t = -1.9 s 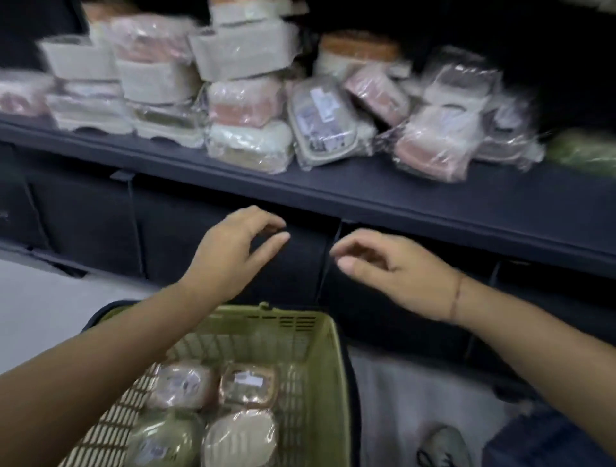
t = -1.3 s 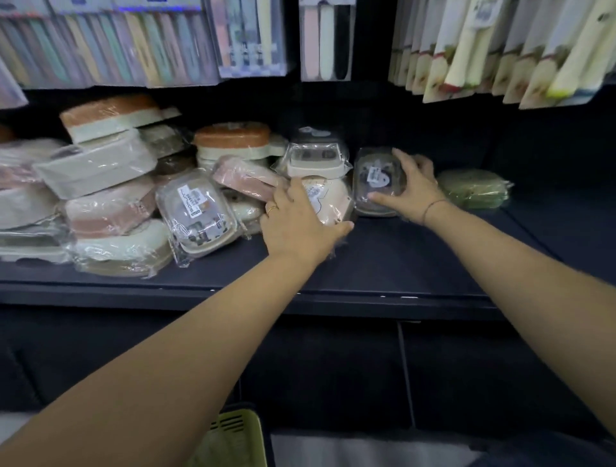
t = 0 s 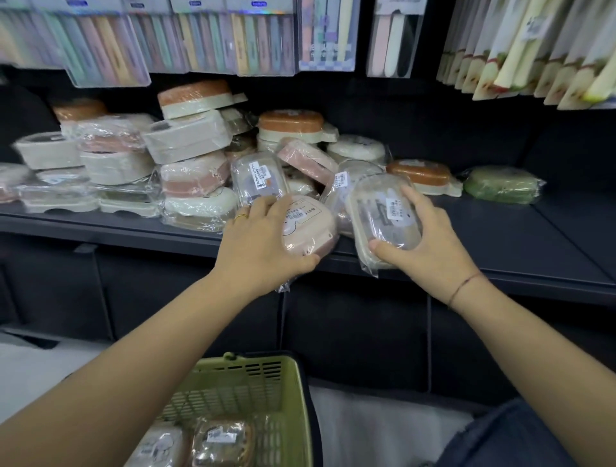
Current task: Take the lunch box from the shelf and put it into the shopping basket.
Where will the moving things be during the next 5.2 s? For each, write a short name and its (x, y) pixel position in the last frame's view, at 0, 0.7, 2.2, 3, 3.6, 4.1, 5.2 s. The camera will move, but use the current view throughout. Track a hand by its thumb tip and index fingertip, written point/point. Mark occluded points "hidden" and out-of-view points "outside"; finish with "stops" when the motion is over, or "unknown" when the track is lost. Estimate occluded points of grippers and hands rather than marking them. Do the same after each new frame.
pink cartoon lunch box: (302, 229) (162, 407) (137, 444) stops
clear-lidded lunch box: (385, 221) (238, 428) (216, 429) stops
clear-lidded lunch box: (346, 188) (346, 188) (346, 188) (363, 188) (341, 250) outside outside
orange carrot-shaped lunch box: (422, 176) (422, 176) (422, 176) (415, 176) (435, 206) (250, 425) outside
left hand: (318, 255)/(292, 191) (167, 450)/(162, 371) (223, 354)/(222, 349) (378, 204)/(342, 167) (347, 282)/(315, 224) outside/(145, 421) outside/(124, 454)
right hand: (371, 241)/(399, 178) (243, 463)/(238, 378) (226, 349)/(233, 327) (410, 194)/(431, 159) (422, 225)/(451, 189) outside/(251, 373) outside/(201, 443)

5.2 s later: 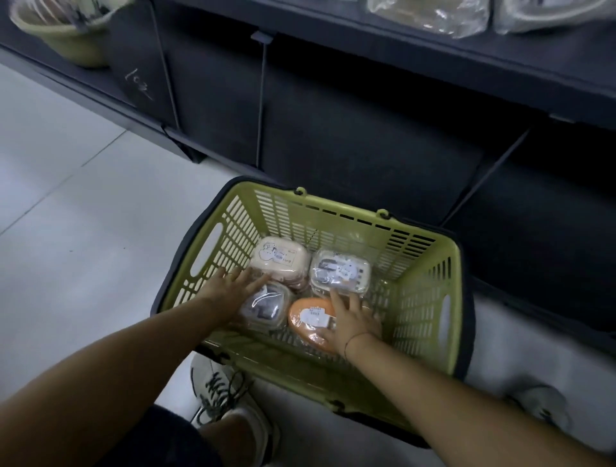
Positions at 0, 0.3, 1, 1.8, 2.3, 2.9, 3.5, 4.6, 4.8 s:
white cartoon lunch box: outside outside outside outside (350, 183) (282, 252) (281, 250) (276, 246) (276, 246)
green cartoon lunch box: hidden hidden outside outside (530, 237) (339, 269) stops
clear-lidded lunch box: (549, 12) (549, 12) (549, 12) (549, 12) (549, 12) (549, 12) (549, 12) outside outside
left hand: (254, 321)/(271, 268) (385, 215)/(364, 184) outside outside (380, 219)/(355, 143) (282, 265)/(298, 232) (302, 272)/(288, 234) outside outside
right hand: (315, 326)/(331, 284) (408, 259)/(407, 207) outside outside (564, 307)/(548, 169) (338, 283)/(365, 241) (336, 261)/(378, 250) outside outside

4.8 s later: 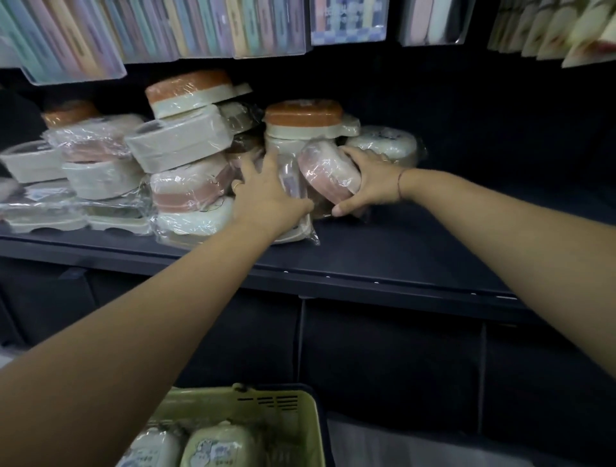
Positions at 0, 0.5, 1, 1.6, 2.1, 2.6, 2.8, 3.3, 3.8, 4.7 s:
clear-lidded lunch box: (284, 200) (251, 188) (136, 330) (139, 460) (141, 452) stops
pink cartoon lunch box: (329, 171) (331, 160) (305, 216) (213, 451) (211, 441) (213, 448) stops
white cartoon lunch box: (304, 193) (304, 193) (304, 193) (304, 193) (304, 193) (304, 193) (304, 193) (316, 203) (302, 257) outside
white cartoon lunch box: (385, 146) (385, 146) (385, 146) (385, 146) (385, 146) (385, 146) (385, 146) (377, 150) (398, 184) outside
left hand: (310, 203)/(275, 144) (281, 210)/(235, 126) (155, 375)/(83, 279) outside/(133, 420) outside/(146, 427) (219, 289)/(224, 258) (317, 212)/(299, 179) (333, 221)/(314, 169) (318, 313)/(281, 211) outside
right hand: (331, 214)/(338, 146) (317, 196)/(351, 141) (268, 288)/(308, 197) outside/(227, 396) outside/(203, 409) (235, 318)/(242, 271) (354, 177)/(372, 147) (365, 164)/(390, 125) (379, 215)/(416, 155) outside

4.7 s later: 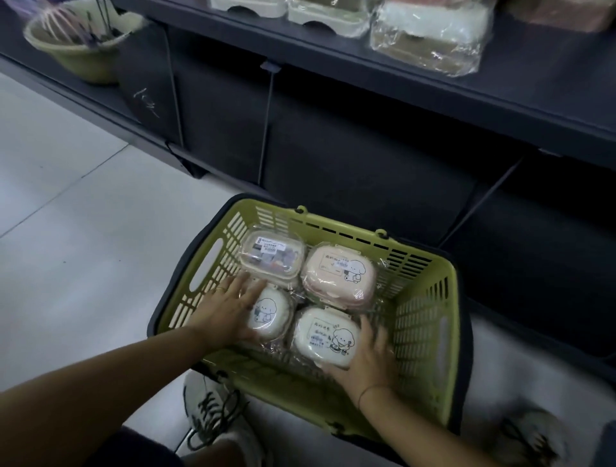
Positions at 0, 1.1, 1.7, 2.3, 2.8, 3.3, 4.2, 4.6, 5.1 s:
white cartoon lunch box: (264, 312) (244, 303) stops
white cartoon lunch box: (327, 337) (316, 330) stops
white rectangular window-lid lunch box: outside outside outside outside (278, 222) (269, 228) (259, 225) stops
white rectangular window-lid lunch box: hidden outside outside outside (379, 247) (337, 253) (334, 247) stops
left hand: (266, 338)/(263, 273) (503, 49)/(461, 24) outside outside (274, 260)/(280, 190) (253, 241)/(268, 209) outside outside outside
right hand: (321, 363)/(363, 311) outside outside outside (372, 276)/(409, 236) (327, 268)/(359, 237) outside outside outside

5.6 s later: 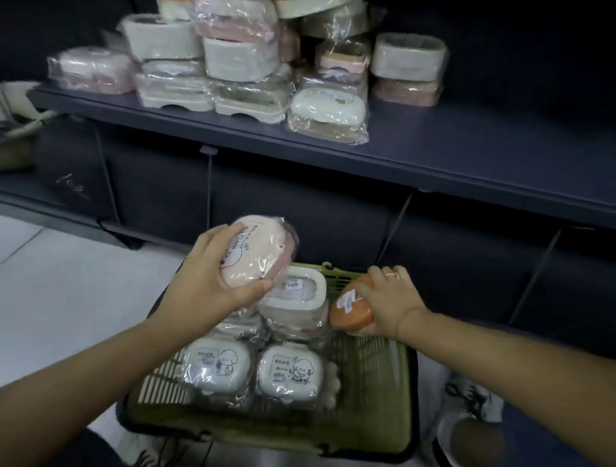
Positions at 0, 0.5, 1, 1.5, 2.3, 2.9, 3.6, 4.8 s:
pink cartoon lunch box: (257, 252) (288, 317) (339, 357) (406, 348) (421, 343) (375, 364) (356, 381) hidden
orange carrot-shaped lunch box: (353, 305) (348, 331) hidden hidden (356, 323) (357, 325) (350, 324) (350, 324)
left hand: (271, 288)/(246, 223) (288, 367)/(293, 287) (329, 407)/(333, 320) (373, 390)/(362, 341) (366, 315)/(341, 310) (358, 288)/(363, 316) (305, 391)/(317, 350) (354, 125)/(342, 84)
right hand: (351, 335)/(357, 288) (349, 343)/(346, 311) (341, 347)/(338, 319) (393, 332)/(406, 305) (411, 328)/(419, 302) (363, 354)/(380, 330) (364, 387)/(350, 355) (398, 72)/(426, 27)

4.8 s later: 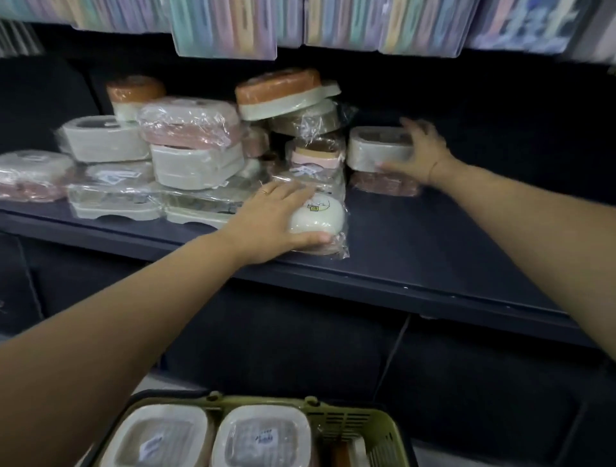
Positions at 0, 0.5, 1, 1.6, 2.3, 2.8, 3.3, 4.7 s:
white cartoon lunch box: (310, 220) (323, 229) outside outside outside outside stops
white rectangular window-lid lunch box: (382, 149) (385, 154) outside outside outside outside outside outside
left hand: (331, 239)/(315, 183) (334, 262)/(324, 192) outside outside outside outside outside (226, 344)/(224, 312)
right hand: (377, 165)/(402, 120) (378, 171)/(403, 134) outside outside outside outside outside (294, 325)/(293, 309)

